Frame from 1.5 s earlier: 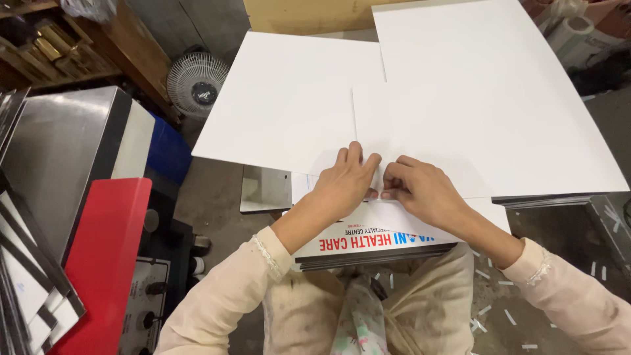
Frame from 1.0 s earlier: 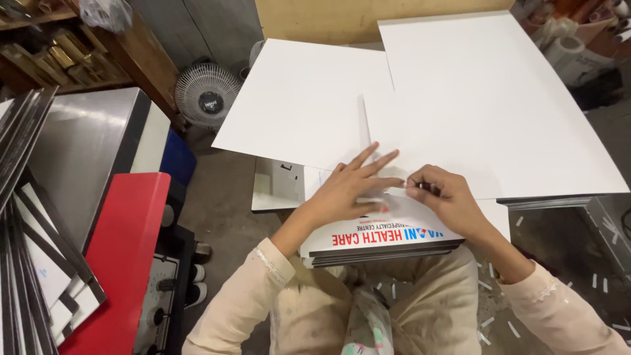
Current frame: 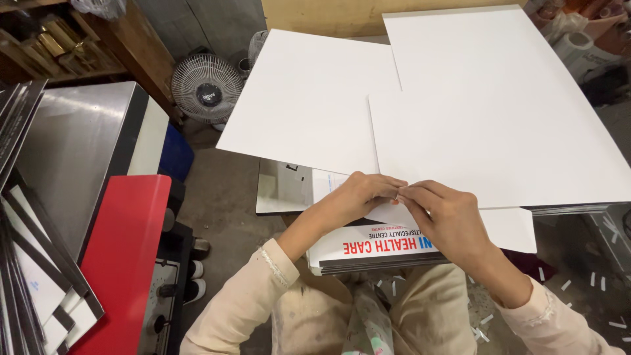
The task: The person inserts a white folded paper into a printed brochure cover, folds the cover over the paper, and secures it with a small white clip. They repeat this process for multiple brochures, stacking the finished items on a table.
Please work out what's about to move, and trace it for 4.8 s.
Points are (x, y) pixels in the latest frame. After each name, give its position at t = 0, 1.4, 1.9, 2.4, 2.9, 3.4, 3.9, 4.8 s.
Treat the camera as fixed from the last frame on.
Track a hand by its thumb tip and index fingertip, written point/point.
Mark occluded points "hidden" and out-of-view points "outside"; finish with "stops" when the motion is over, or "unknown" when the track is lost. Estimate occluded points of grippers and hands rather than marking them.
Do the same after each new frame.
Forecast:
printed brochure folder with white inside: (493, 113) (490, 117) (497, 129) (501, 127) (369, 119) (362, 125) (366, 127) (389, 122)
left hand: (387, 201)/(402, 195) (390, 199)/(404, 188) (411, 201)/(413, 193) (395, 179)/(412, 141) (381, 197)/(380, 187) (389, 179)/(379, 149) (382, 181)/(382, 151) (399, 204)/(383, 153)
right hand: (404, 199)/(403, 192) (522, 196)/(534, 190) (447, 223)/(450, 219) (544, 242)/(545, 237) (526, 213)/(532, 199) (498, 199)/(524, 186) (451, 229)/(498, 168) (477, 254)/(482, 218)

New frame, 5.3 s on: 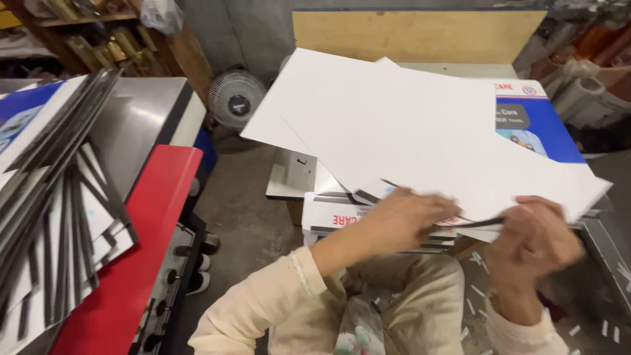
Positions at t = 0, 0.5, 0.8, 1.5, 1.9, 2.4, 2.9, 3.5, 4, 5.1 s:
printed brochure folder with white inside: (424, 148) (267, 71) outside (81, 84) stops
printed brochure folder with white inside: (306, 99) (306, 99) (306, 99) (306, 99) (384, 132) (369, 118) (362, 112) (362, 111) (456, 98) (468, 127)
left hand: (431, 229)/(456, 206) (256, 144)/(280, 128) (7, 232)/(30, 178) (182, 266)/(188, 231) (385, 240)/(377, 197) (383, 194)/(375, 182) (420, 165)/(418, 139) (356, 165)/(349, 143) (352, 87)/(360, 53) (350, 199)/(357, 157)
right hand: (518, 205)/(502, 228) (302, 177)/(285, 125) (86, 156)/(9, 153) (245, 201)/(239, 143) (442, 254)/(433, 201) (443, 203)/(436, 191) (430, 165)/(432, 137) (485, 202)/(489, 187) (417, 206)/(401, 192) (386, 194)/(387, 177)

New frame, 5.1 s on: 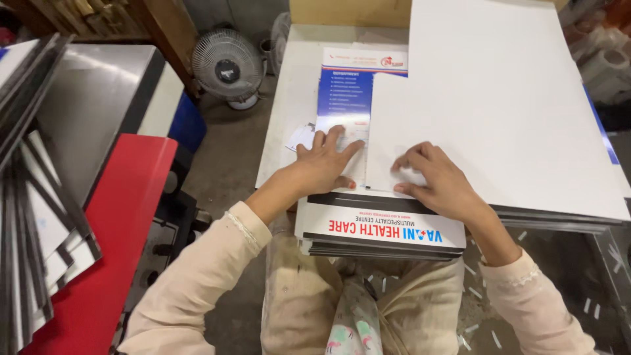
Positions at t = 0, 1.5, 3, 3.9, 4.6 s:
printed brochure folder with white inside: (493, 113) (497, 115) (498, 116) (488, 120) (427, 121)
left hand: (354, 192)/(364, 145) (395, 188)/(402, 179) (399, 190)/(404, 180) (403, 191)/(388, 188) (396, 203)/(403, 196)
right hand: (396, 189)/(397, 169) (401, 182)/(404, 177) (406, 185)/(406, 177) (428, 208)/(434, 203) (532, 253)/(535, 245)

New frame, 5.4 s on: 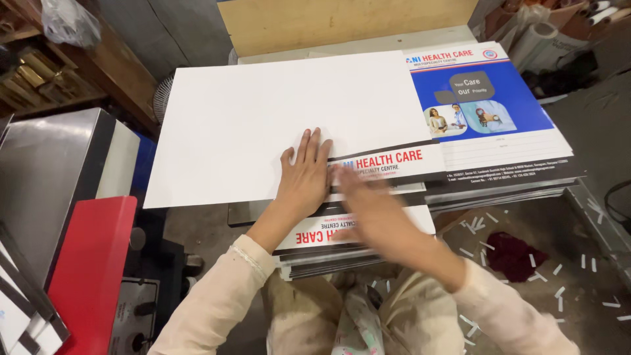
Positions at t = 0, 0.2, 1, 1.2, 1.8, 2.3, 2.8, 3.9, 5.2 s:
printed brochure folder with white inside: (296, 128) (297, 131) (312, 121) (310, 122) (306, 129) (374, 155) outside outside outside
printed brochure folder with white inside: (468, 123) (468, 123) (468, 123) (468, 123) (468, 123) (468, 123) (468, 123) (402, 141) (296, 111)
left hand: (330, 171)/(326, 143) (325, 174)/(319, 148) (325, 196)/(322, 163) (329, 200)/(322, 166) (339, 224)/(331, 180) (352, 242)/(345, 195) (99, 313)/(129, 290) (258, 312)/(247, 276) (330, 194)/(333, 190)
right hand: (345, 226)/(357, 167) (374, 222)/(385, 161) (422, 206)/(419, 193) (428, 212)/(415, 195) (438, 213)/(419, 201) (373, 291)/(362, 287) (45, 277)/outside (335, 306)/(329, 234) (376, 200)/(379, 162)

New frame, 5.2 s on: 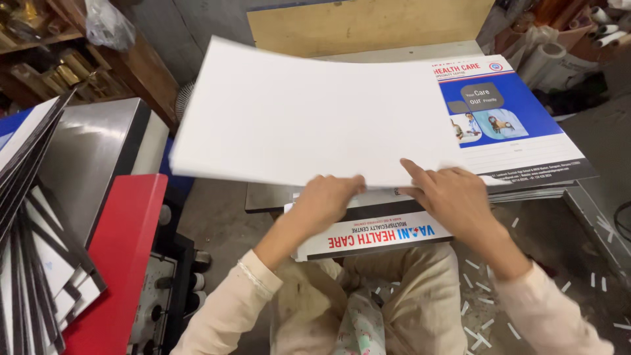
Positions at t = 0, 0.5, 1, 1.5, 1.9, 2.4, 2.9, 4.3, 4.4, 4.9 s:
printed brochure folder with white inside: (320, 118) (323, 141) (340, 121) (438, 80) (423, 99) (433, 102) (434, 126) (367, 109) (364, 111) (333, 117)
left hand: (355, 189)/(357, 187) (376, 180)/(370, 152) (339, 174)/(345, 160) (337, 144)/(346, 116) (367, 187)/(368, 170) (369, 215)/(369, 178) (371, 207)/(379, 195) (397, 206)/(385, 206) (402, 210)/(391, 207) (357, 153)/(341, 132)
right hand: (400, 193)/(405, 160) (396, 166)/(390, 137) (478, 210)/(471, 199) (402, 198)/(380, 189) (378, 185)/(375, 177) (385, 191)/(387, 182) (372, 201)/(369, 193) (430, 219)/(436, 205) (417, 210)/(421, 202) (445, 184)/(452, 191)

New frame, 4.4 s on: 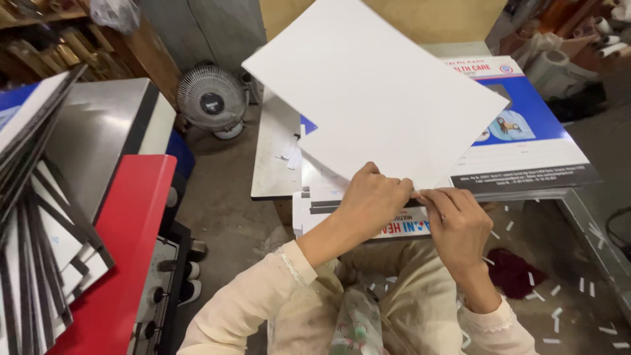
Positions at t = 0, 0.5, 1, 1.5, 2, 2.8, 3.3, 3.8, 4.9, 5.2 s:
printed brochure folder with white inside: (370, 99) (337, 101) (343, 98) (349, 108) (389, 109) (408, 33) outside outside outside outside
left hand: (408, 198)/(396, 195) (362, 140)/(346, 118) (352, 145)/(347, 122) (423, 213)/(427, 173) (423, 231)/(431, 197) (333, 118)/(341, 122) outside/(35, 247) outside/(103, 316) (119, 236)/(49, 221) (74, 273)/outside
right hand: (423, 199)/(427, 190) (450, 174)/(456, 181) (350, 209)/(373, 149) (425, 216)/(445, 173) (434, 220)/(431, 212) (353, 172)/(393, 101) (35, 191)/outside (31, 236)/outside (383, 256)/(361, 218) (379, 263)/(358, 224)

